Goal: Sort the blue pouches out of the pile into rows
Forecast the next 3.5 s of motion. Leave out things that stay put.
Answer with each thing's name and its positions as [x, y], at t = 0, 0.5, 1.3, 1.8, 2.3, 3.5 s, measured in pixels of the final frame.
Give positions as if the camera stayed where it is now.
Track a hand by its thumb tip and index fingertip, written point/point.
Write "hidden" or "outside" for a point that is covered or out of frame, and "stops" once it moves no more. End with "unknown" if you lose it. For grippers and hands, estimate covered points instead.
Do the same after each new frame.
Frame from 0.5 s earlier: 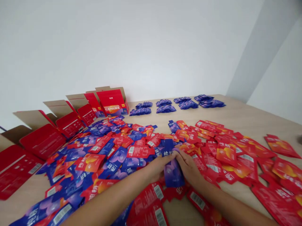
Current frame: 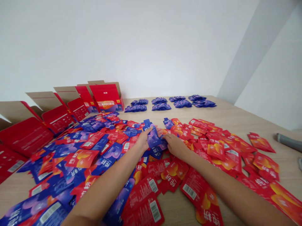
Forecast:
bunch of blue pouches: [153, 137] [153, 142] [155, 148] [154, 146] [157, 144] [159, 148]
blue pouch: [168, 124] [168, 124] [168, 124] [167, 124] hidden [157, 143]
left hand: [153, 128]/[157, 126] [149, 129]/[154, 130] [151, 129]/[158, 133] [154, 136]/[157, 133] [153, 132]/[155, 130] [157, 144]/[163, 136]
right hand: [169, 143]/[162, 139] [171, 140]/[165, 138] [160, 139]/[153, 139] [168, 126]/[169, 124] unknown

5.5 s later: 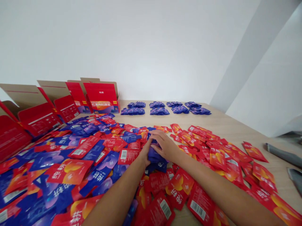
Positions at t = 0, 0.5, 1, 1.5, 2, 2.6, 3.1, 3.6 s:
bunch of blue pouches: [155, 153] [152, 145] [151, 143] [153, 146] [152, 146] [147, 145] [148, 145] [168, 157]
blue pouch: hidden [165, 156] [178, 141] [158, 140] [155, 143] hidden hidden hidden
blue pouch with barcode: [160, 165] [160, 165] [160, 165] [160, 165] [160, 165] [160, 164] [172, 147] [180, 155]
left hand: [154, 137]/[160, 139] [151, 138]/[156, 136] [148, 134]/[154, 134] [150, 134]/[152, 134] [150, 134]/[156, 137] [143, 133]/[152, 133] [144, 132]/[153, 134] [165, 135]/[168, 138]
right hand: [153, 145]/[148, 138] [166, 151]/[166, 145] [185, 134]/[183, 131] [166, 140]/[165, 138] [159, 145]/[161, 149] [168, 164]/[153, 156] [175, 147]/[168, 144] [172, 141]/[169, 146]

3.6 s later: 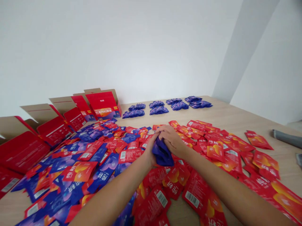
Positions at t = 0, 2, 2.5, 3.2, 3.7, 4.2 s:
bunch of blue pouches: [161, 153] [155, 165] [167, 153] [181, 202] [188, 193] [172, 150]
right hand: [162, 138]/[160, 143] [165, 148]/[156, 143] [168, 141]/[165, 138] [183, 203]/[169, 194] [190, 202]/[180, 198] [169, 145]/[170, 146]

